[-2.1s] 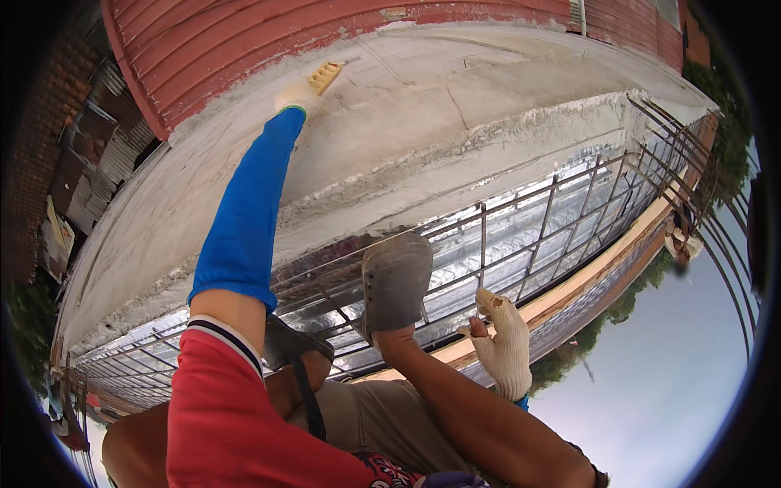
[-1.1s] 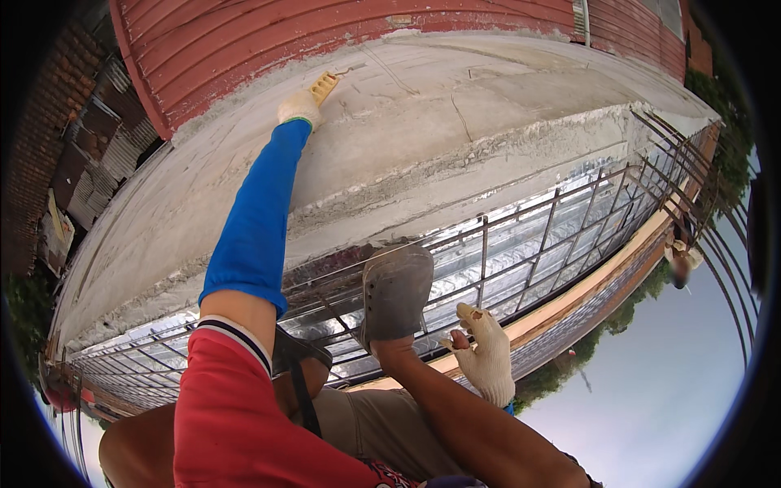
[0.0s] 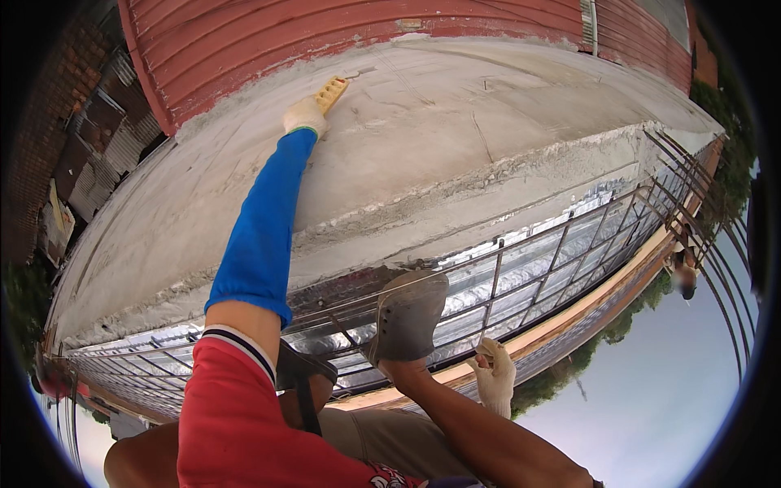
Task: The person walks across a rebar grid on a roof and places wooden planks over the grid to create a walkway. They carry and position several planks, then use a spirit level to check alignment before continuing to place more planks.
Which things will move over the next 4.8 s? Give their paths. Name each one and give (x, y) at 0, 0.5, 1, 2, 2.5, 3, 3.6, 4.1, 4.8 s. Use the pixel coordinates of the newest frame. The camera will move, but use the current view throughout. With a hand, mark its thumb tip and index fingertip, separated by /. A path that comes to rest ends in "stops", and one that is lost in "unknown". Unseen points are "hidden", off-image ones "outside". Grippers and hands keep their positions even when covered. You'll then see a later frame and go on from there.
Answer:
yellow spirit level: (330, 94) (317, 96) (321, 93) (316, 96) (298, 81) (325, 78) stops
left hand: (323, 126)/(314, 108) (316, 127)/(302, 113) (317, 124)/(305, 112) (313, 127)/(300, 114) (302, 124)/(282, 122) (294, 126)/(280, 121) (293, 97)/(286, 83) (85, 267)/(64, 260) outside/(142, 484)
right hand: (468, 361)/(482, 342) (464, 368)/(477, 345) (460, 365)/(475, 343) (462, 366)/(475, 342) (463, 361)/(478, 339) (471, 351)/(485, 327) (473, 329)/(487, 304) (394, 305)/(396, 286) (385, 298)/(389, 285)

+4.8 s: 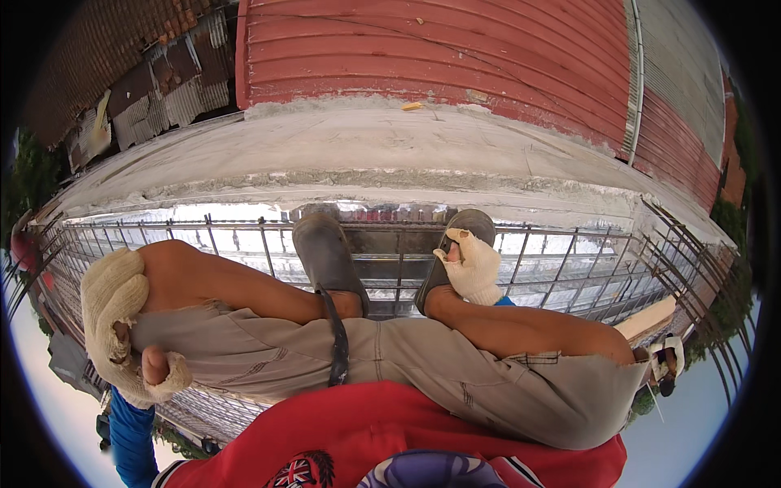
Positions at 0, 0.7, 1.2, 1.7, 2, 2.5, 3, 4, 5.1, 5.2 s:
left hand: (159, 344)/(132, 279) (218, 344)/(182, 264) (253, 368)/(198, 264) (227, 380)/(193, 309) (261, 447)/(224, 404) (394, 472)/(362, 447) outside/(329, 479) outside outside/(295, 477) outside/(302, 477)
right hand: (440, 246)/(450, 232) (438, 250)/(438, 236) (441, 243)/(440, 231) (443, 245)/(442, 224) (440, 246)/(438, 228) (521, 278)/(521, 257) (673, 299)/(674, 303) unknown

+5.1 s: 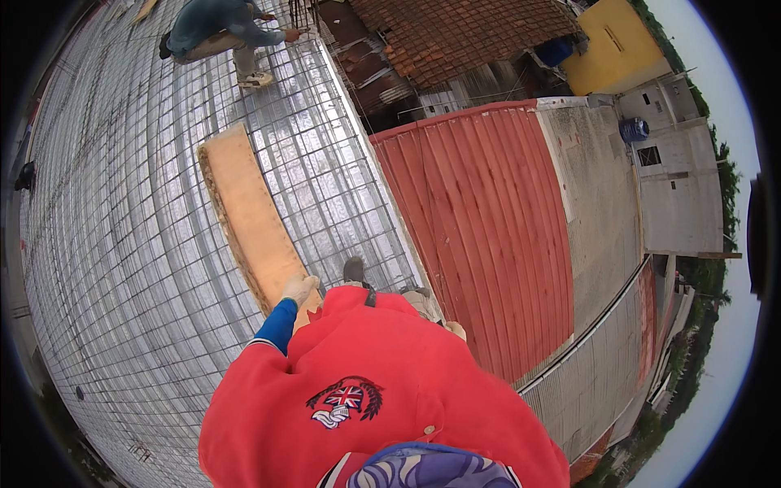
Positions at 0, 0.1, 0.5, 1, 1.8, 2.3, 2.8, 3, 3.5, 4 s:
left hand: (316, 278)/(313, 284) (315, 283)/(311, 288) (310, 291)/(307, 297) (311, 297)/(306, 300) (350, 330)/(346, 333) (346, 348)/(345, 353) (350, 337)/(349, 340) (354, 338)/(353, 342) (342, 344)/(343, 353) (305, 336)/(309, 348)
right hand: (440, 325)/(445, 325) (437, 326)/(441, 326) (435, 333)/(440, 336) (409, 362)/(410, 366) (451, 350)/(446, 359) (458, 337)/(464, 332) (473, 327)/(477, 331) (471, 330)/(473, 333) (469, 323)/(474, 328) (437, 324)/(445, 328)

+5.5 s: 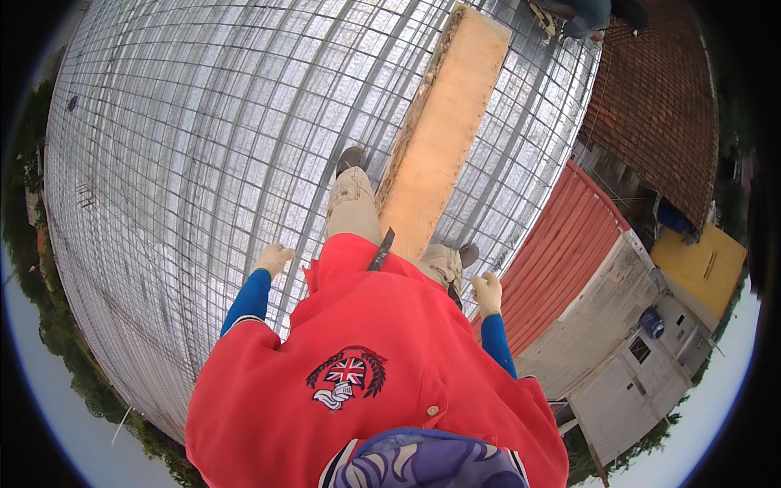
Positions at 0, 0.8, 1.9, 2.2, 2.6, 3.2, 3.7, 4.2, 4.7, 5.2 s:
long wooden plank: (430, 165) (430, 165) (430, 165) (430, 165) (430, 165) (430, 165) (374, 215) (381, 204) (395, 204) (423, 223)
left hand: (291, 253)/(286, 256) (218, 210)/(212, 210) (271, 118)/(261, 122) (315, 95)/(305, 95) (341, 128)/(334, 125) (303, 208)/(299, 207) (306, 217)/(300, 213) (311, 223)/(305, 220) (319, 219)/(315, 217) (414, 209)/(404, 200)
right hand: (475, 280)/(481, 277) (390, 223)/(407, 223) (322, 261)/(332, 268) (295, 269)/(300, 279) (299, 269)/(293, 267) (358, 256)/(352, 250) (364, 248)/(351, 249) (368, 242)/(362, 239) (367, 251)/(364, 249) (394, 276)/(389, 275)

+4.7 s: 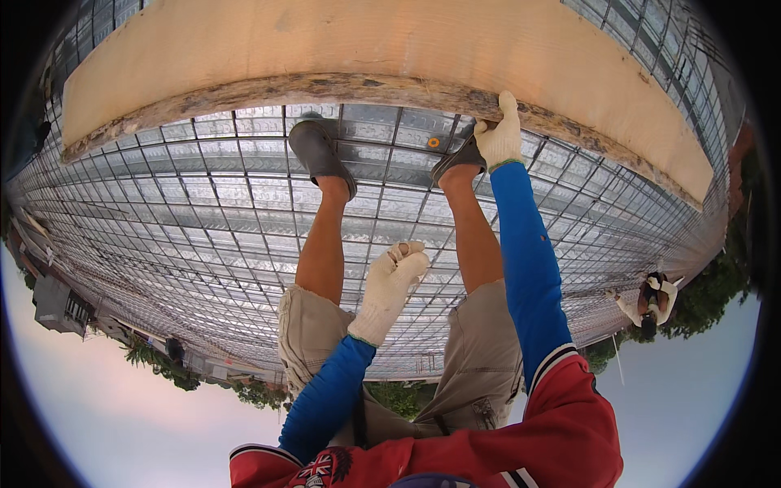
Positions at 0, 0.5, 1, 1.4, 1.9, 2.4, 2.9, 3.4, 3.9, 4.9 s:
long wooden plank: (384, 49) outside (558, 28) (639, 54) (653, 7) hidden hidden hidden hidden hidden
left hand: (421, 257)/(422, 252) (334, 41)/(338, 62) outside/(281, 17) outside/(277, 2) (228, 23)/(221, 59) unknown
right hand: (506, 94)/(502, 95) (567, 52)/(560, 57) (572, 67)/(550, 78) (656, 147)/(663, 115) (671, 178)/(670, 159) (725, 323)/(729, 297) unknown

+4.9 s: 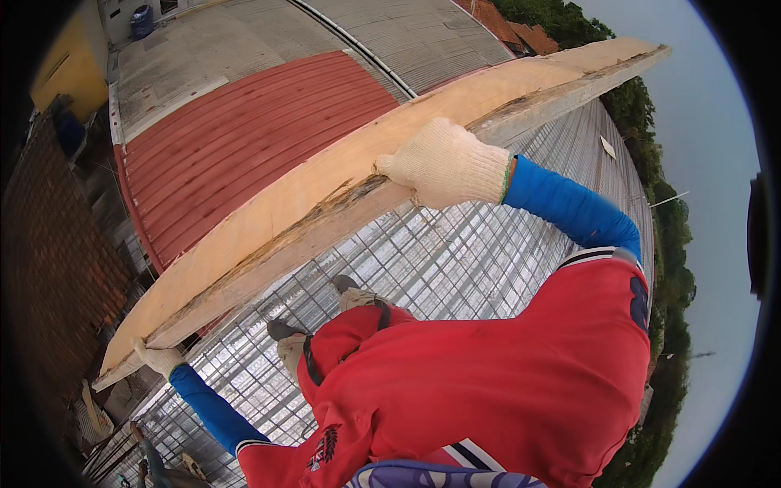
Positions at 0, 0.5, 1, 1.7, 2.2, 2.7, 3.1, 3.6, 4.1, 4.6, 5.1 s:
long wooden plank: (330, 201) (268, 196) (288, 204) (250, 216) (240, 233) (235, 239) (215, 266) (189, 296) (211, 289) (221, 279) (213, 290)
left hand: (134, 337)/(139, 325) (116, 347)/(124, 341) (130, 339)/(138, 342) (122, 300)/(134, 316) (137, 284)/(147, 320) (157, 307)/(161, 322) (251, 386)/(254, 398) (254, 437)/(258, 444) (278, 421)/(280, 427) (265, 413)/(263, 416) (214, 343)/(205, 338)
right hand: (424, 183)/(404, 169) (359, 168)/(338, 151) (364, 166)/(346, 156) (367, 149)/(344, 138) (368, 160)/(346, 147) (344, 167)/(323, 155) (301, 199)/(280, 187) (253, 228)/(237, 219) (250, 243)/(234, 230) (245, 249)/(233, 242) (243, 261)/(231, 253)

